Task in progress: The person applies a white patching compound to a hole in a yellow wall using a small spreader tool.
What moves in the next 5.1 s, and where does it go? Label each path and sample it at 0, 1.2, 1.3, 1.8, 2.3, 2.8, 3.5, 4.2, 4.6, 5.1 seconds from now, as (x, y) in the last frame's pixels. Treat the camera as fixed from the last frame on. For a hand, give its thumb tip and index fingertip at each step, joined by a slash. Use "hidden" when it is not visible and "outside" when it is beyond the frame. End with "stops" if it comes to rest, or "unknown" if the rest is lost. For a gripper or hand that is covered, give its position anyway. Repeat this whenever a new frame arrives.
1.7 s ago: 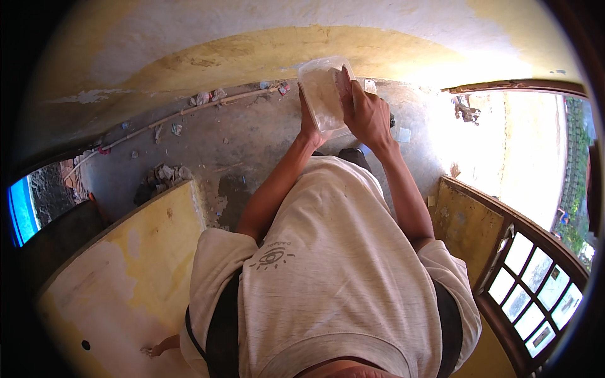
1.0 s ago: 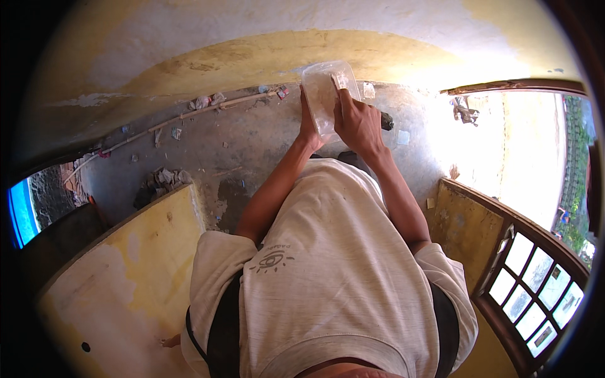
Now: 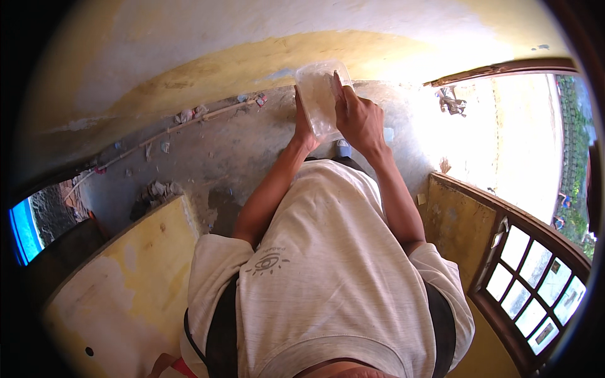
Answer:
clear plastic tub of white compound: (324, 97) (369, 95) (375, 92) (377, 99) (378, 103) (378, 98) (381, 107) (381, 112) (376, 112) (375, 107)
red-handled putty spreader: (337, 89) (381, 83) (376, 89) (395, 96) (398, 88) (384, 100) (393, 98) (408, 102) (398, 102) (396, 99)
left hand: (295, 86)/(329, 79) (347, 81)/(369, 74) (350, 82)/(370, 75) (357, 90)/(379, 82) (367, 92)/(379, 80) (358, 93)/(374, 82) (362, 99)/(380, 89) (367, 105)/(384, 93) (361, 102)/(378, 89) (360, 102)/(377, 91)
right hand: (342, 100)/(346, 97) (384, 97)/(388, 96) (384, 101)/(387, 99) (398, 108)/(400, 101) (402, 98)/(401, 91) (393, 110)/(396, 107) (397, 110)/(394, 97) (411, 109)/(412, 109) (404, 112)/(407, 112) (399, 110)/(401, 106)

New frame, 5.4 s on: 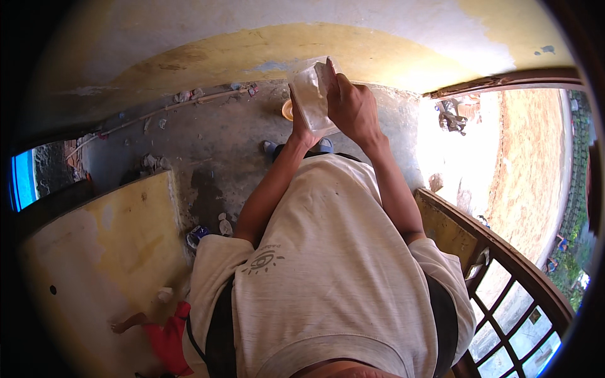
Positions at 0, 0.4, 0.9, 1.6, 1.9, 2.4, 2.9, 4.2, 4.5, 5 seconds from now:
clear plastic tub of white compound: (318, 96) (317, 97) (318, 98) (304, 93) (282, 93) (254, 83) (242, 79) (208, 93) stops
red-handled putty spreader: (327, 79) (329, 80) (327, 86) (311, 84) (295, 74) (266, 68) (235, 69) (204, 76) (202, 78) (208, 78)
left hand: (296, 86)/(321, 74) (299, 89)/(326, 81) (298, 88)/(324, 79) (278, 85)/(307, 74) (262, 82)/(285, 70) (238, 75)/(263, 63) (221, 74)/(246, 64) (193, 83)/(215, 72) stops
right hand: (331, 91)/(335, 90) (336, 90)/(339, 87) (333, 96)/(338, 97) (318, 92)/(322, 88) (298, 86)/(302, 82) (270, 79)/(276, 79) (241, 78)/(244, 75) (205, 87)/(210, 87) (204, 87)/(209, 88) (209, 87)/(214, 86)

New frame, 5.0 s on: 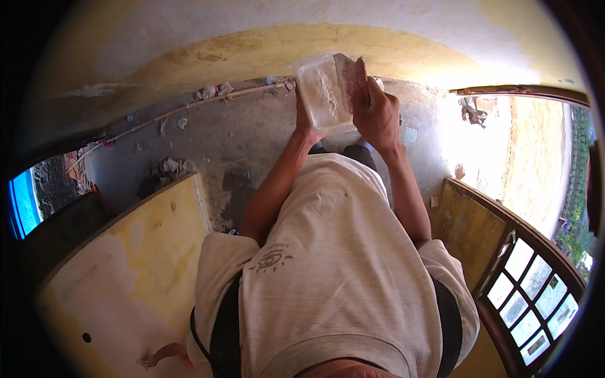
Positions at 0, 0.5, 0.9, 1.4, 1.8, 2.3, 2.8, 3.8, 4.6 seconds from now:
red-handled putty spreader: (352, 80) (348, 80) (345, 85) (336, 86) (348, 83) (343, 79) (323, 82) (316, 85) (320, 82)
left hand: (309, 78)/(333, 70) (311, 78)/(336, 69) (308, 81)/(332, 70) (302, 83)/(326, 73) (305, 84)/(327, 74) (302, 80)/(326, 70) (295, 78)/(321, 67) (291, 82)/(315, 70) (292, 82)/(320, 70)
right hand: (356, 92)/(358, 91) (352, 95)/(354, 90) (349, 93)/(354, 93) (341, 98)/(345, 97) (350, 96)/(351, 95) (349, 90)/(351, 90) (333, 90)/(337, 89) (323, 96)/(328, 94) (325, 97)/(328, 93)

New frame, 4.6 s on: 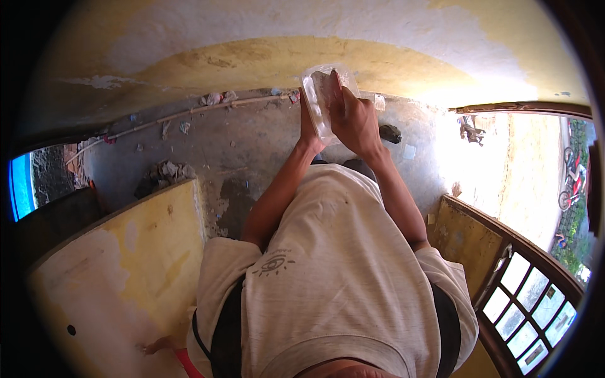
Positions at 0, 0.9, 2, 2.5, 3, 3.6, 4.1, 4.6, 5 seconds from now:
red-handled putty spreader: (330, 91) (327, 97) (316, 98) (326, 99) (341, 92) (325, 98) (327, 97) (338, 93) (337, 94)
right hand: (334, 105)/(337, 102) (332, 109)/(338, 106) (321, 111)/(326, 108) (327, 111)/(329, 104) (344, 102)/(348, 103) (333, 110)/(336, 107) (333, 108)/(339, 109) (340, 104)/(345, 105) (338, 109)/(342, 107)

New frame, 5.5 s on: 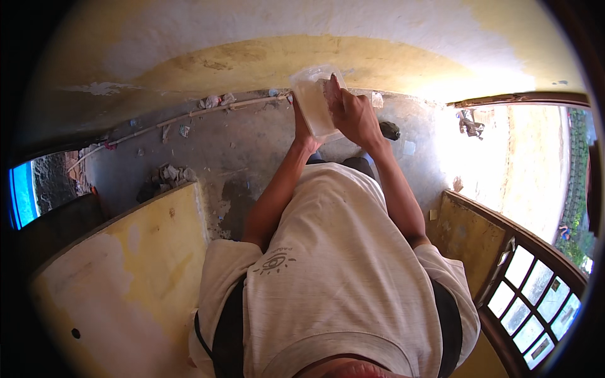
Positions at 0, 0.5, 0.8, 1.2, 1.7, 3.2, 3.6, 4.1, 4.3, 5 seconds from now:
clear plastic tub of white compound: (320, 102) (324, 103) (325, 105) (324, 104) (321, 102) (324, 103) (323, 103) (318, 101) (322, 100) (348, 88)
red-handled putty spreader: (332, 92) (326, 94) (336, 94) (327, 96) (330, 91) (344, 87) (326, 92) (336, 86) (339, 89) (363, 79)
left hand: (296, 93)/(322, 83) (295, 95)/(323, 86) (297, 95)/(328, 86) (297, 96)/(324, 86) (303, 95)/(325, 85) (306, 93)/(328, 85) (301, 93)/(327, 83) (301, 91)/(324, 81) (306, 91)/(328, 82) (332, 79)/(350, 72)
right hand: (336, 100)/(339, 101) (331, 104)/(335, 104) (338, 102)/(342, 104) (331, 108)/(337, 109) (333, 103)/(338, 104) (346, 95)/(350, 99) (333, 101)/(337, 100) (341, 99)/(344, 98) (345, 100)/(348, 100) (370, 86)/(371, 85)

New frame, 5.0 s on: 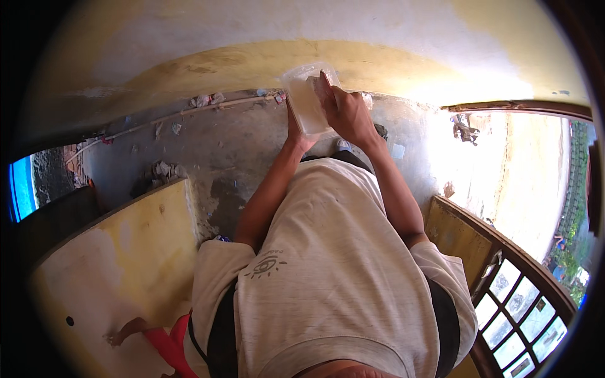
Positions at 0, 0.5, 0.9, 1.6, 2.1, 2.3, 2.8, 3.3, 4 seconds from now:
clear plastic tub of white compound: (312, 98) (335, 93) (357, 94) (365, 98) (352, 94) (350, 93) (369, 100) (367, 103) (360, 96)
red-handled putty spreader: (322, 91) (357, 75) (380, 82) (388, 88) (376, 85) (366, 81) (390, 83) (389, 85) (379, 87)
left hand: (294, 90)/(316, 81) (322, 77)/(341, 66) (340, 83)/(360, 72) (350, 84)/(369, 75) (341, 82)/(360, 75) (333, 81)/(354, 73) (351, 86)/(372, 78) (348, 89)/(371, 83) (342, 85)/(364, 78)
right hand: (328, 98)/(332, 97) (362, 85)/(363, 85) (384, 91)/(386, 92) (392, 99)/(393, 98) (379, 93)/(381, 96) (371, 92)/(375, 95) (394, 91)/(396, 96) (394, 92)/(396, 97) (383, 97)/(385, 99)

